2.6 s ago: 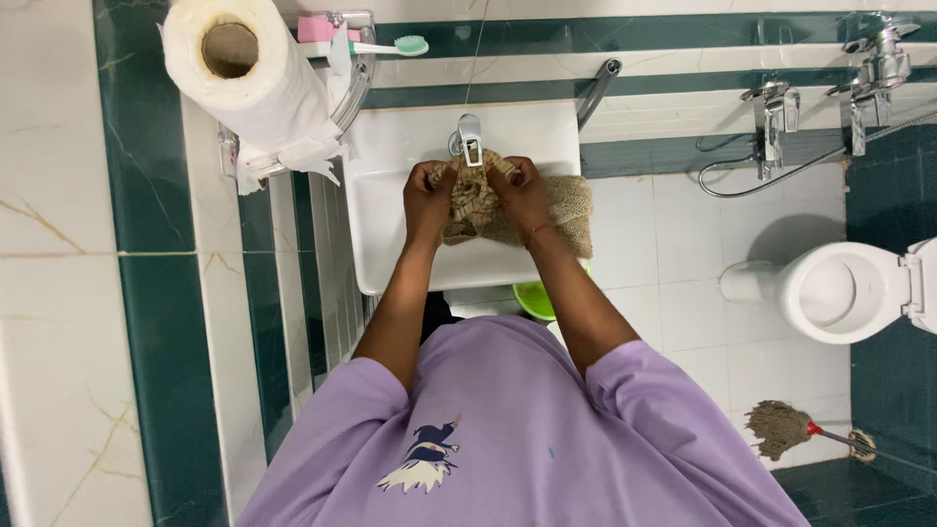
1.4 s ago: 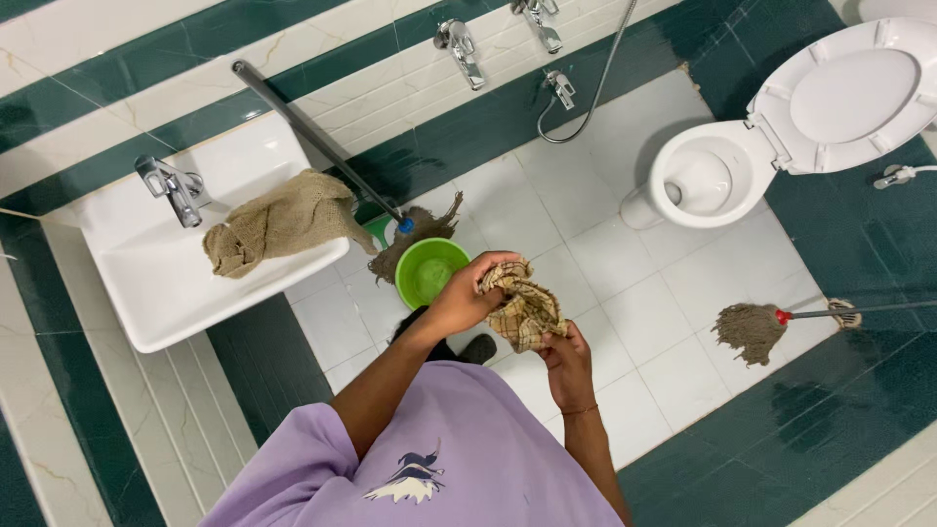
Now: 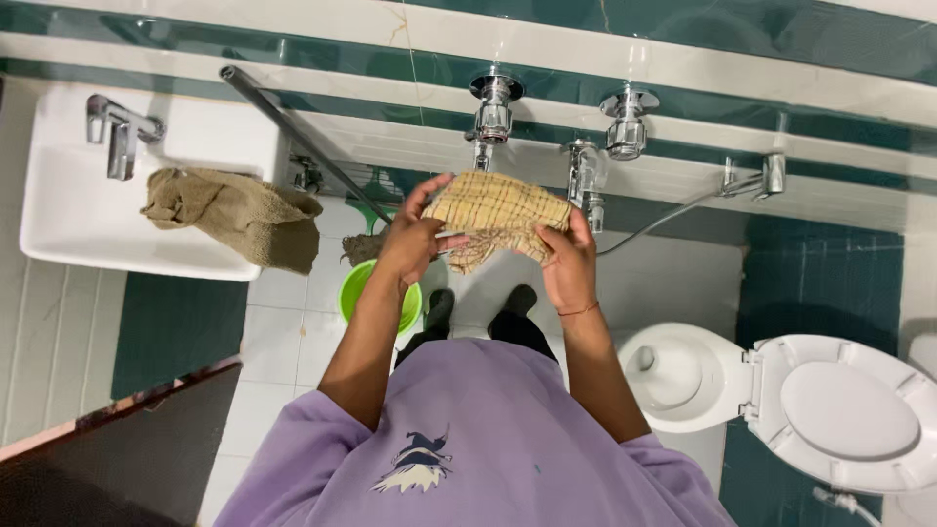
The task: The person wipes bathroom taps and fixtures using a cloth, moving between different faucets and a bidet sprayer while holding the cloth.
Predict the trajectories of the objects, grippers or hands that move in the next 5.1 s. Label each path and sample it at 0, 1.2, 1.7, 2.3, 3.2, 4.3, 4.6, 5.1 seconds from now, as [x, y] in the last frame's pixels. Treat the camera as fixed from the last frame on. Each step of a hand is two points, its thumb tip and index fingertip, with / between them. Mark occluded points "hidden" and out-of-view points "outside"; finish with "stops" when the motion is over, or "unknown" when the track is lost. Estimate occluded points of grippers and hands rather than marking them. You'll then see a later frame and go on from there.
yellow checkered cloth: [496, 215] [462, 121] [458, 114] [448, 162] [444, 145] [438, 189] [424, 108] [452, 125]
left hand: [443, 230]/[449, 185] [446, 105]/[438, 115] [430, 106]/[432, 117] [415, 136]/[418, 144] [419, 108]/[424, 117] [402, 160]/[405, 158] [359, 80]/[351, 67] [407, 102]/[404, 98]
right hand: [541, 229]/[548, 197] [493, 138]/[496, 133] [493, 115]/[496, 117] [494, 160]/[496, 158] [478, 94]/[489, 91] [476, 180]/[480, 170] [509, 108]/[519, 99] [495, 146]/[495, 133]

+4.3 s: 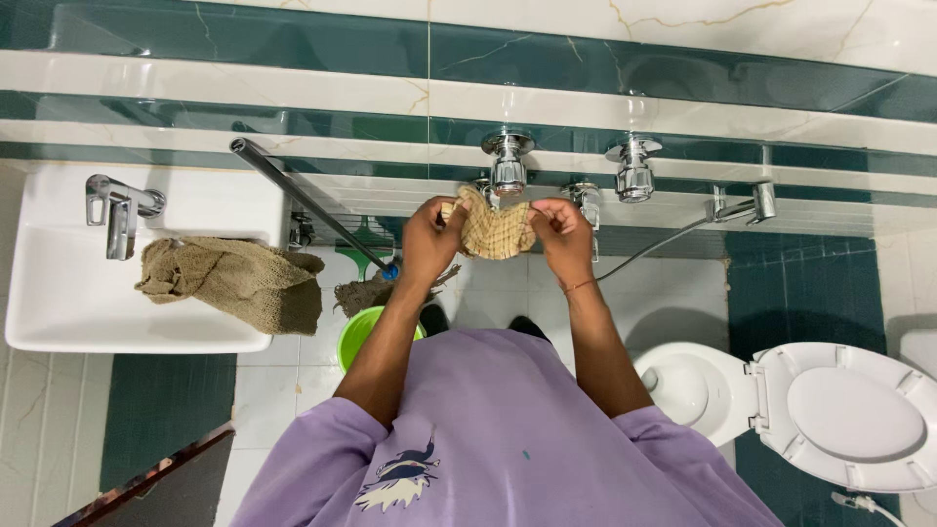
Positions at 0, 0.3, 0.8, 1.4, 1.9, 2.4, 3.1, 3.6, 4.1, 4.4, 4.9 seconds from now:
yellow checkered cloth: [496, 230] [498, 160] [503, 167] [506, 184] [486, 217] [506, 198] [504, 211] [506, 254] [511, 205] [499, 284] [510, 256]
left hand: [466, 206]/[465, 203] [443, 141]/[431, 129] [468, 152]/[463, 148] [458, 198]/[455, 189] [416, 221]/[415, 213] [474, 177]/[470, 158] [472, 195]/[470, 183] [474, 244]/[467, 234] [468, 228]/[486, 203] [465, 270]/[477, 267] [459, 234]/[466, 224]
right hand: [529, 217]/[531, 208] [575, 152]/[585, 143] [539, 183]/[538, 170] [551, 212]/[553, 199] [537, 224]/[542, 207] [552, 183]/[552, 176] [557, 199]/[562, 188] [519, 256]/[531, 231] [523, 229]/[539, 189] [521, 290]/[537, 272] [529, 264]/[519, 231]

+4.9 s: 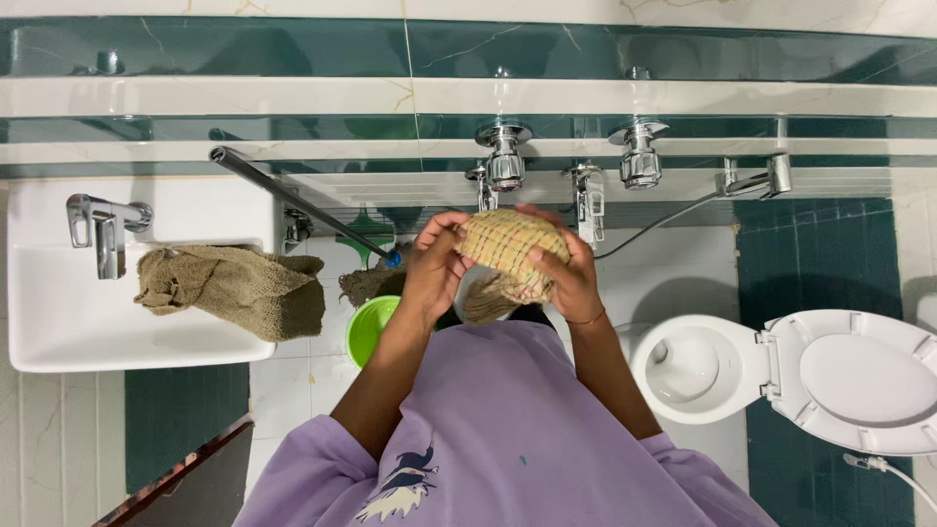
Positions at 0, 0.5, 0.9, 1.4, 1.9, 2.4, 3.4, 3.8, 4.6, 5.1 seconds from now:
yellow checkered cloth: [508, 252] [497, 171] [505, 274] [541, 174] [535, 186] [503, 224] [502, 185] [500, 225] [499, 210] [563, 251]
left hand: [455, 230]/[461, 219] [459, 185]/[470, 160] [466, 239]/[478, 228] [493, 262]/[499, 245] [476, 258]/[483, 239] [486, 254]/[480, 237] [472, 213]/[490, 178] [481, 240]/[497, 222] [481, 221]/[475, 199] [549, 273]/[546, 242]
right hand: [527, 261]/[516, 225] [518, 178]/[520, 153] [517, 270]/[520, 269] [541, 186]/[555, 161] [545, 177]/[553, 151] [515, 205]/[510, 186] [530, 247]/[522, 237] [521, 256]/[516, 246] [514, 221]/[520, 202] [577, 260]/[571, 223]

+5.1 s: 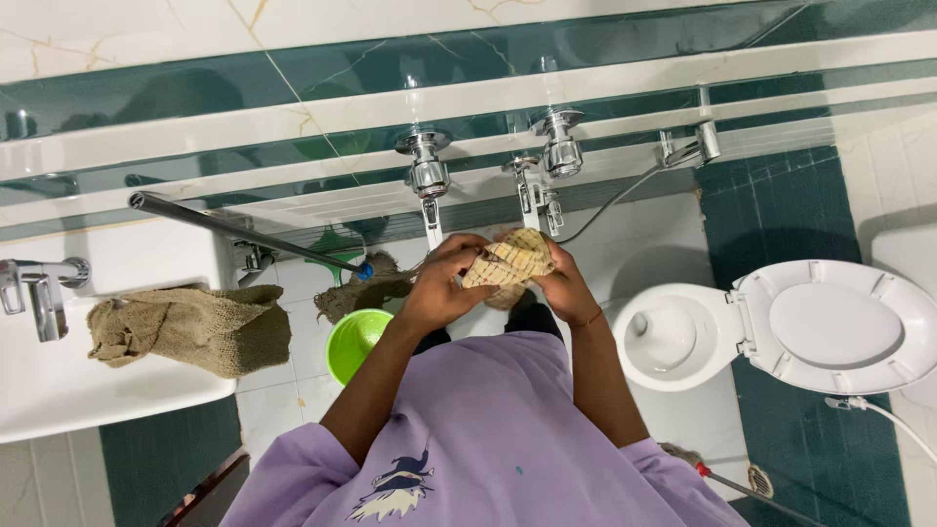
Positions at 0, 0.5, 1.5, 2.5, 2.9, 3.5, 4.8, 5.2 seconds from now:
yellow checkered cloth: [508, 262] [536, 202] [533, 124] [548, 122] [544, 123] [554, 117] [531, 186] [561, 165]
left hand: [494, 287]/[486, 258] [515, 188]/[496, 180] [496, 160]/[503, 139] [507, 154]/[509, 134] [508, 155]/[504, 139] [541, 124]/[516, 122] [500, 200]/[498, 205] [505, 149]/[507, 157]
right hand: [526, 269]/[514, 232] [581, 239]/[570, 208] [567, 144]/[567, 120] [583, 130]/[588, 102] [578, 130]/[578, 100] [575, 127]/[584, 117] [562, 200]/[555, 176] [590, 142]/[590, 131]

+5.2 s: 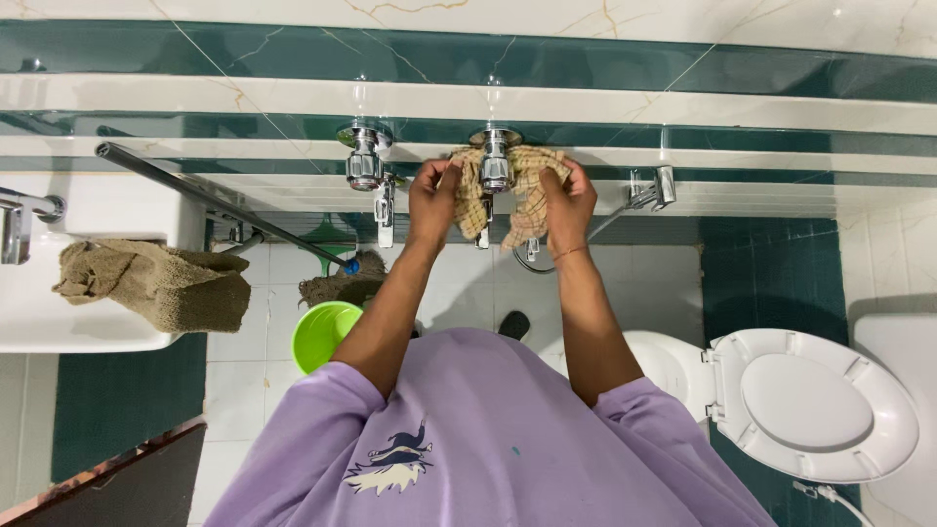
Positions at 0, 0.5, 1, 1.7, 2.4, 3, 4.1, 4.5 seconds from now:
yellow checkered cloth: [511, 189] [507, 166] [511, 158] [500, 141] [493, 228] [494, 213] [500, 202] [494, 237]
left hand: [456, 164]/[459, 172] [465, 128]/[463, 136] [475, 129]/[472, 132] [450, 117]/[450, 113] [462, 234]/[459, 222] [473, 228]/[475, 220] [481, 209]/[480, 180] [470, 244]/[477, 227]
right hand: [541, 170]/[545, 159] [522, 149]/[528, 133] [518, 142]/[526, 125] [539, 131]/[545, 116] [514, 231]/[516, 212] [510, 216]/[513, 196] [512, 205]/[519, 184] [504, 241]/[508, 220]

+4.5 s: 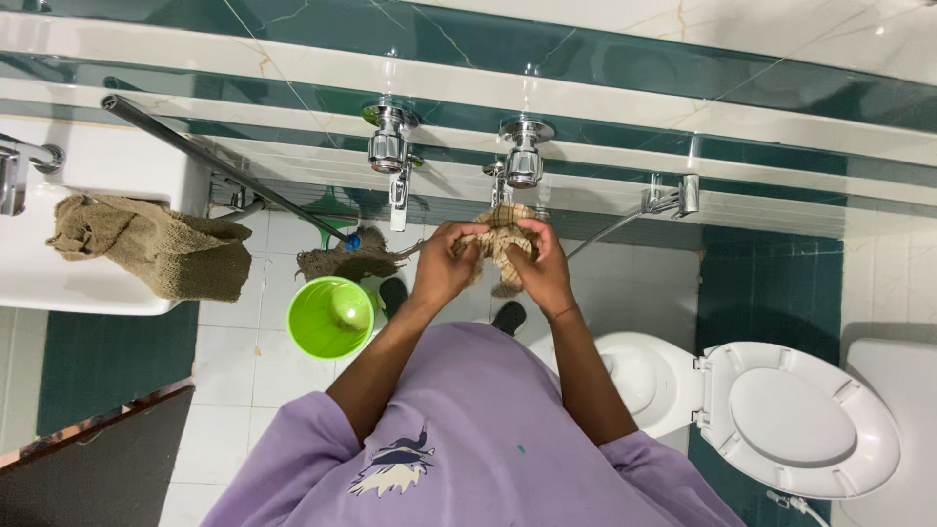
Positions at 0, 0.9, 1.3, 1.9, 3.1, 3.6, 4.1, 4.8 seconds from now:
yellow checkered cloth: [501, 239] [423, 287] [381, 242] [361, 166] [373, 207] [374, 202] [375, 201] [384, 181]
left hand: [475, 245]/[484, 227] [431, 316]/[439, 281] [339, 240]/[361, 224] [334, 160]/[325, 160] [347, 211]/[342, 193] [359, 197]/[354, 183] [357, 202]/[354, 186] [355, 189]/[348, 173]
right hand: [510, 243]/[516, 221] [430, 317]/[407, 295] [429, 245]/[430, 222] [395, 164]/[407, 158] [395, 223]/[409, 204] [383, 206]/[393, 188] [388, 202]/[397, 185] [402, 189]/[419, 172]

